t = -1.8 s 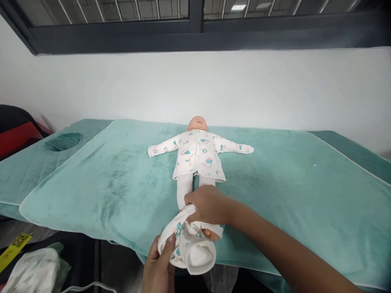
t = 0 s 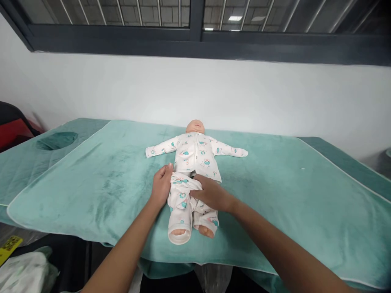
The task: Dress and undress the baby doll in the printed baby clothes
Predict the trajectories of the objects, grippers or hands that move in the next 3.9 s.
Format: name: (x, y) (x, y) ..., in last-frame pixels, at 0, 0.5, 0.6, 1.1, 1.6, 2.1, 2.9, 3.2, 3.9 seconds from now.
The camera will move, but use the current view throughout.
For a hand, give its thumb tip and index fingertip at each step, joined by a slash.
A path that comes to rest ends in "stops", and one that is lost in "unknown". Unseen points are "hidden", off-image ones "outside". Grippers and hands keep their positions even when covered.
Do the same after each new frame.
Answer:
white printed baby pants: (189, 207) (189, 202) (190, 204) (193, 204) (193, 204) (193, 204) (191, 210) (192, 210) (195, 189)
white printed baby shirt: (197, 155) (197, 155) (197, 155) (195, 152) (194, 154) (195, 140) stops
left hand: (172, 164)/(171, 177) (171, 160)/(172, 171) (174, 165)/(174, 171) (192, 168)/(192, 165) (151, 160)/(150, 161) (178, 178)/(178, 181) (177, 189)/(174, 189) (178, 189)/(172, 189) (174, 154)/(171, 157)
right hand: (192, 191)/(194, 189) (192, 186)/(191, 184) (190, 187)/(188, 182) (202, 167)/(206, 159) (228, 152)/(227, 160) (213, 180)/(213, 183) (210, 206)/(212, 202) (212, 207)/(218, 208) (210, 159)/(210, 160)

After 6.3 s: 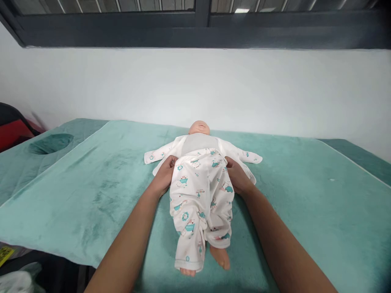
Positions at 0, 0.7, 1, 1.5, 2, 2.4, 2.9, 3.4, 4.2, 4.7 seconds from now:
white printed baby pants: (201, 202) (202, 201) (202, 201) (202, 201) (202, 202) (203, 202) (202, 203) (202, 204) (204, 197) (202, 193)
left hand: (185, 167)/(179, 167) (186, 168)/(183, 164) (185, 168)/(182, 163) (185, 168)/(183, 164) (184, 167)/(184, 166) (182, 163)/(181, 161) (182, 162)/(180, 164) (186, 164)/(182, 167) (185, 144)/(185, 146) (183, 139)/(182, 142)

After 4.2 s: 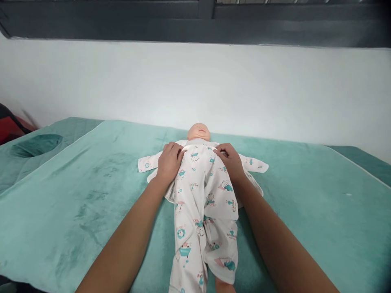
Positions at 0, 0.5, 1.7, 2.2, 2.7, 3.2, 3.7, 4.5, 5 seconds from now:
white printed baby pants: (204, 213) (202, 207) (204, 207) (205, 208) (205, 209) (206, 208) stops
left hand: (184, 150)/(183, 152) (181, 143)/(180, 147) (175, 165)/(179, 164) (177, 163)/(180, 166) (182, 167)/(182, 168) (181, 166)/(178, 165) (182, 167)/(178, 164) (192, 166)/(191, 161) (189, 159)/(190, 160)
right hand: (215, 151)/(217, 153) (212, 143)/(214, 148) (219, 160)/(218, 160) (218, 168)/(215, 164) (217, 165)/(212, 160) (216, 166)/(213, 163) (220, 160)/(215, 153) (220, 158)/(217, 148) (219, 159)/(216, 149)

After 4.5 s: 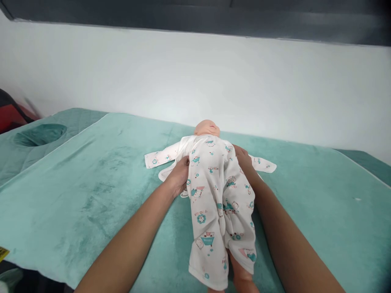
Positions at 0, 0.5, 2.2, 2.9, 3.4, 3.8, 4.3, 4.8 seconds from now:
white printed baby pants: (221, 208) (218, 206) (218, 207) (217, 208) (218, 212) (225, 235) (221, 226) (219, 229)
baby doll: (215, 179) (215, 179) (215, 179) (214, 188) stops
left hand: (204, 164)/(202, 159) (201, 157)/(201, 157) (203, 165)/(204, 164) (188, 261)/(194, 250) (190, 278)/(196, 272) outside outside outside/(211, 289)
right hand: (229, 157)/(226, 147) (229, 158)/(226, 147) (237, 156)/(230, 147) (249, 277)/(246, 263) outside outside outside/(256, 292) outside

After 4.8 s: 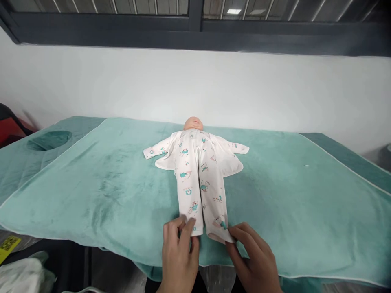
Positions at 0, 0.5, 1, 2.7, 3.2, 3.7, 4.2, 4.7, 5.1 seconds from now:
left hand: (190, 233)/(195, 219) (185, 228)/(192, 218) (188, 222)/(194, 208) unknown
right hand: (228, 238)/(225, 237) (221, 247)/(219, 248) (224, 192)/(217, 186) (208, 179)/(198, 176) (212, 179)/(203, 174) (233, 183)/(222, 179) (232, 159)/(233, 162) (203, 174)/(200, 175) (211, 177)/(206, 176)

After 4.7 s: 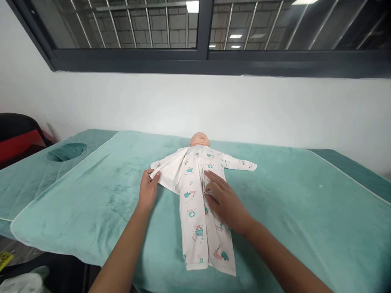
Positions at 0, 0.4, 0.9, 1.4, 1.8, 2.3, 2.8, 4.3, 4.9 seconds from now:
left hand: (160, 172)/(157, 172) (175, 164)/(175, 156) (197, 194)/(204, 185) (179, 195)/(184, 192) (181, 199)/(183, 198) (182, 166)/(184, 168) (199, 145)/(200, 148) (202, 142)/(202, 145) (203, 140)/(201, 144)
right hand: (209, 193)/(206, 193) (217, 196)/(213, 194) (219, 195)/(219, 198) (224, 189)/(223, 194) (224, 189)/(223, 195) (219, 174)/(219, 173) (204, 148)/(207, 152) (203, 146)/(203, 146) (205, 146)/(202, 145)

